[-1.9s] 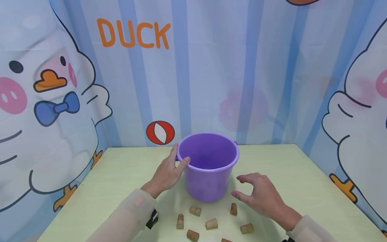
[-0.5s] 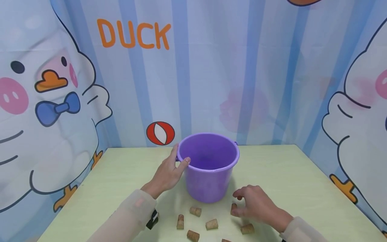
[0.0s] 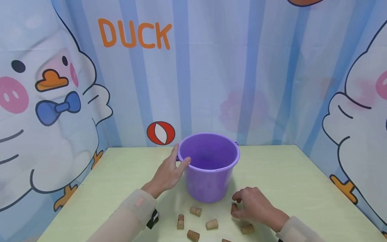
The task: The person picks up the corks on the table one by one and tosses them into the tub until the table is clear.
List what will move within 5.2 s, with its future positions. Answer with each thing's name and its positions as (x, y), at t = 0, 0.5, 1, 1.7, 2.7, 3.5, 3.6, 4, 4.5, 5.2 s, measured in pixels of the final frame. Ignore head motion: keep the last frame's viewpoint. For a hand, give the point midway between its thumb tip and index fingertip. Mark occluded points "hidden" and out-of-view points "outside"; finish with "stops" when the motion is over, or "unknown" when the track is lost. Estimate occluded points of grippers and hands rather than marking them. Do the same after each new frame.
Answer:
brown cork: (234, 209) (234, 209) (235, 209) (234, 202) (236, 186) (236, 177) (236, 176) (235, 172) (234, 167) (230, 160)
right hand: (231, 199) (230, 203) (230, 203) (230, 199) (229, 182) (230, 175) (230, 174) (230, 170) (228, 164) (224, 160)

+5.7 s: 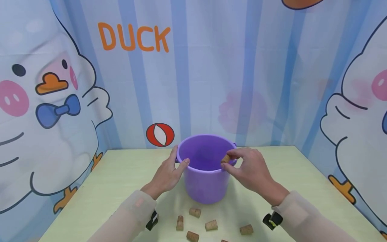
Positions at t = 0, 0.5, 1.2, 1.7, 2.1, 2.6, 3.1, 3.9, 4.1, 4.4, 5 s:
brown cork: (226, 159) (224, 158) (219, 157) hidden hidden hidden hidden hidden hidden hidden hidden
right hand: (220, 160) (219, 159) (214, 158) (215, 155) (218, 155) (220, 158) (223, 161) (228, 169) (229, 173) (229, 177) (232, 189)

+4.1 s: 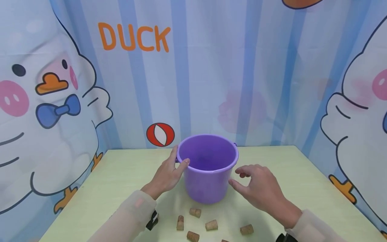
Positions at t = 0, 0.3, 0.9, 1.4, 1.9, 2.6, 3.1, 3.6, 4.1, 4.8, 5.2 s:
light tan cork: (247, 229) (247, 229) (247, 229) (247, 229) (247, 229) (247, 229) (246, 227) (245, 225) (244, 222) (241, 209) (239, 201)
right hand: (229, 173) (230, 177) (233, 189) (235, 196) (238, 205) (242, 215) (241, 218) (243, 219) (243, 218) (239, 205) (235, 199)

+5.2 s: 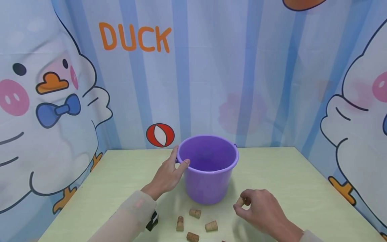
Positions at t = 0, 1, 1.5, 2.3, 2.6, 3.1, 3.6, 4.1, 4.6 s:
light tan cork: (240, 202) (238, 190) (237, 183) (237, 172) (236, 169) (233, 165) (229, 162) (227, 159) (224, 158)
right hand: (235, 200) (232, 188) (232, 182) (231, 171) (230, 168) (228, 165) (226, 161) (223, 160) (221, 159)

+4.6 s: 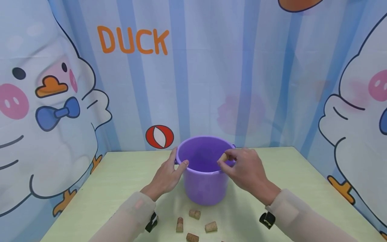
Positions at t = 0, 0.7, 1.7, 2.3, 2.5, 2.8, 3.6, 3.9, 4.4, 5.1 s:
right hand: (219, 160) (217, 161) (218, 157) (220, 161) (220, 162) (221, 165) (221, 174) (222, 177) (223, 183) (223, 192)

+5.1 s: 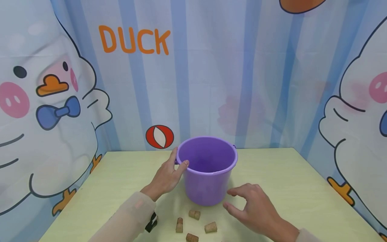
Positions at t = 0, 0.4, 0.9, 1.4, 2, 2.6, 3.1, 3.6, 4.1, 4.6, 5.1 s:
brown cork: hidden hidden hidden hidden hidden hidden hidden (226, 241) (225, 240) (225, 234) (225, 227)
right hand: (223, 193) (222, 197) (221, 204) (221, 212) (222, 220) (220, 229) (220, 232) (222, 236) (222, 234) (222, 229) (222, 221)

